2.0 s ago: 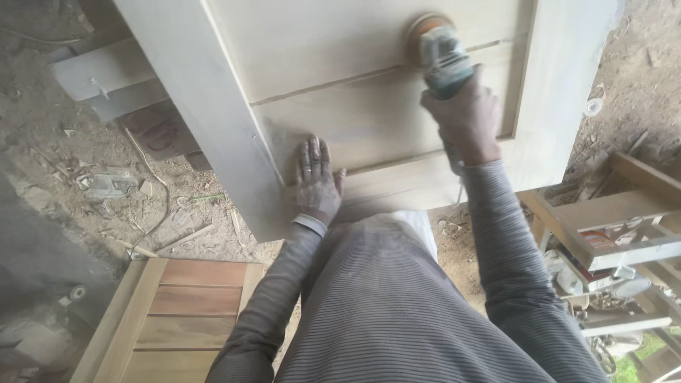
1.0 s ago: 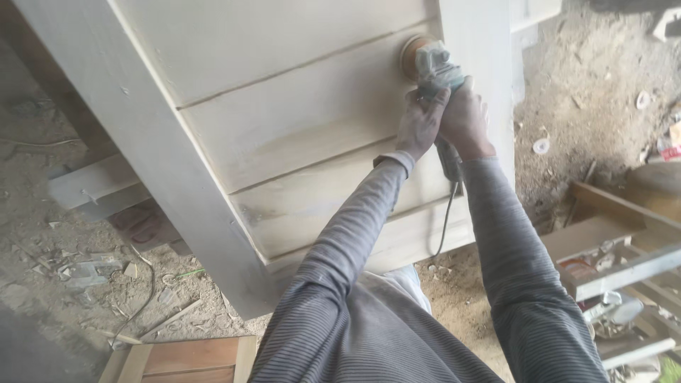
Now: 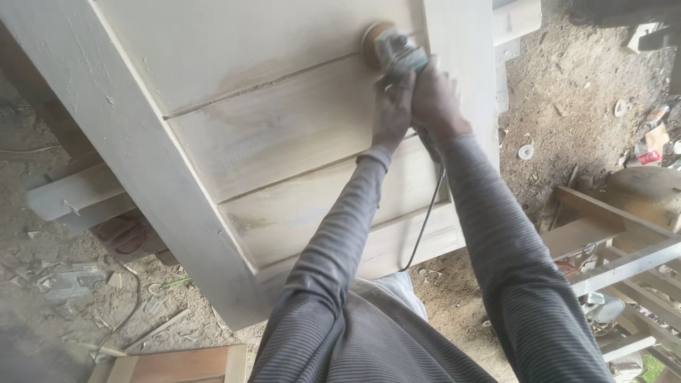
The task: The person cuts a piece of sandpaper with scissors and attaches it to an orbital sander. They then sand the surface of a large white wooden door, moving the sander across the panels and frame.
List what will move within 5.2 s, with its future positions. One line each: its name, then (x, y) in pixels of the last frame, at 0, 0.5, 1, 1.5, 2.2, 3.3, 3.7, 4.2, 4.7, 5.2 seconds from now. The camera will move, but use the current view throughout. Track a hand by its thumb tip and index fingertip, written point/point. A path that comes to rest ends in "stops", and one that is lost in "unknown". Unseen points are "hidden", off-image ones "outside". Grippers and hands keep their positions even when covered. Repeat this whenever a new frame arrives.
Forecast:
teal corded disc sander: (402, 60) (372, 108) (257, 165) (411, 98) (408, 87) (257, 182) (384, 162) (375, 93) (242, 199) (227, 174)
left hand: (407, 80)/(393, 74) (386, 123)/(378, 113) (272, 181)/(276, 169) (419, 119)/(405, 112) (414, 101)/(403, 94) (270, 202)/(269, 185) (392, 181)/(384, 167) (383, 119)/(371, 104) (259, 205)/(254, 187) (241, 173)/(233, 153)
right hand: (405, 77)/(424, 68) (375, 126)/(396, 110) (281, 173)/(290, 159) (410, 121)/(431, 112) (415, 101)/(431, 94) (274, 194)/(288, 177) (397, 176)/(407, 166) (367, 118)/(384, 106) (256, 208)/(258, 191) (254, 181)/(240, 157)

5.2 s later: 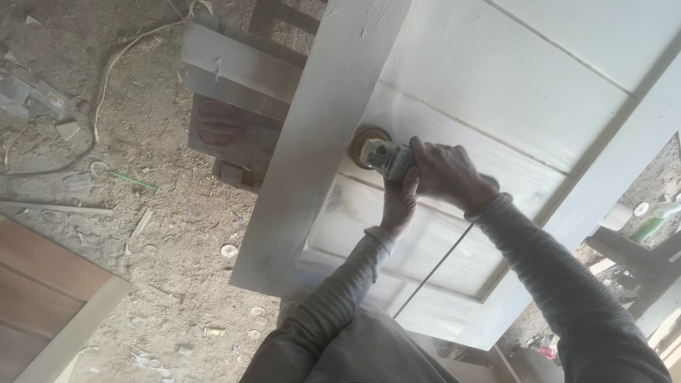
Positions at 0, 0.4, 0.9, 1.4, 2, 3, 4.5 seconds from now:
teal corded disc sander: (392, 159) (425, 97) (391, 168) (461, 136) (406, 144) (395, 156) (508, 224)
left hand: (417, 171)/(407, 147) (448, 111)/(437, 88) (415, 175)/(406, 151) (482, 156)/(468, 136) (419, 164)/(417, 157) (398, 181)/(397, 177) (496, 241)/(505, 232)
right hand: (408, 182)/(418, 157) (435, 126)/(451, 102) (407, 183)/(418, 157) (471, 158)/(486, 145) (424, 164)/(435, 158) (411, 182)/(423, 171) (502, 238)/(520, 233)

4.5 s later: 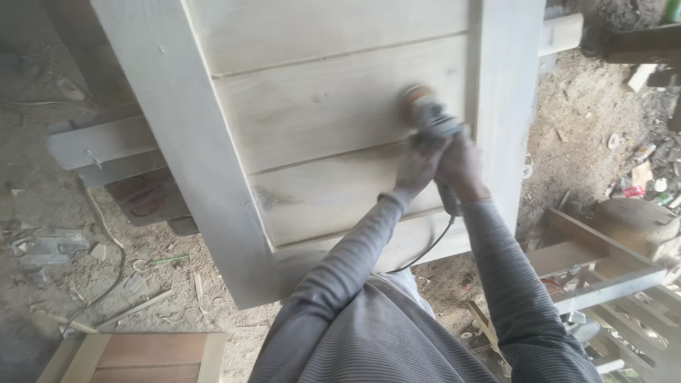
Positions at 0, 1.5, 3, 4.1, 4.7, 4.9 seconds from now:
teal corded disc sander: (434, 122) outside (247, 37) (232, 7) outside outside
left hand: (437, 145)/(442, 131) outside (270, 35)/(261, 25) (253, 1)/outside outside outside
right hand: (431, 141)/(448, 125) outside (267, 52)/(261, 22) (256, 24)/outside outside outside

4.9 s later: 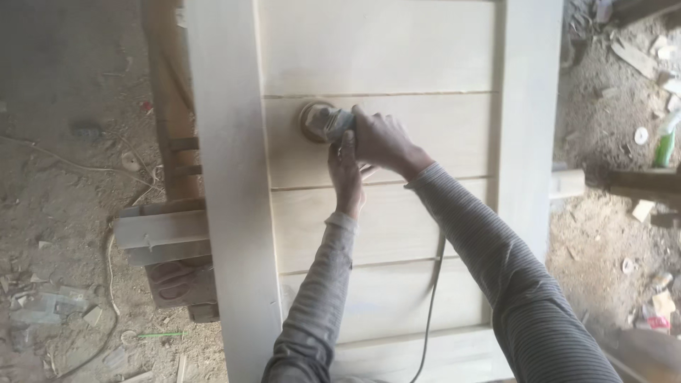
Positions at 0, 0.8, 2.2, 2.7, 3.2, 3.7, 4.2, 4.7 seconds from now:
teal corded disc sander: (335, 124) (493, 117) (488, 146) (321, 136) (398, 168) (489, 150) (310, 187) (440, 175)
left hand: (349, 135)/(348, 131) (499, 127)/(486, 128) (493, 155)/(480, 154) (327, 152)/(337, 150) (409, 184)/(403, 179) (493, 162)/(478, 161) (320, 201)/(324, 191) (450, 192)/(439, 185)
right hand: (348, 142)/(357, 127) (475, 128)/(483, 125) (469, 157)/(479, 152) (329, 149)/(341, 142) (412, 183)/(421, 173) (471, 161)/(481, 156) (330, 198)/(341, 189) (446, 194)/(456, 185)

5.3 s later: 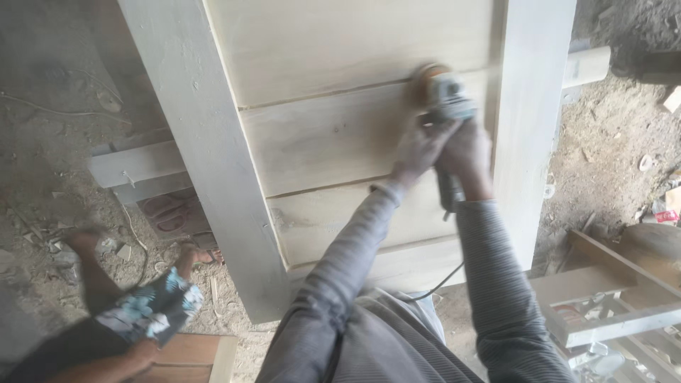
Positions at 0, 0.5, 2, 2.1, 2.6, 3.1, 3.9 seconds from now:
teal corded disc sander: (450, 104) (307, 127) (448, 263) (450, 318) outside outside (31, 328)
left hand: (452, 121)/(438, 111) (312, 144)/(314, 131) (425, 323)/(431, 300) (407, 375)/(422, 358) outside (16, 339)/(25, 340) outside
right hand: (429, 121)/(437, 113) (324, 138)/(335, 130) (433, 267)/(441, 246) (438, 329)/(445, 306) outside outside (4, 340)/(65, 293)

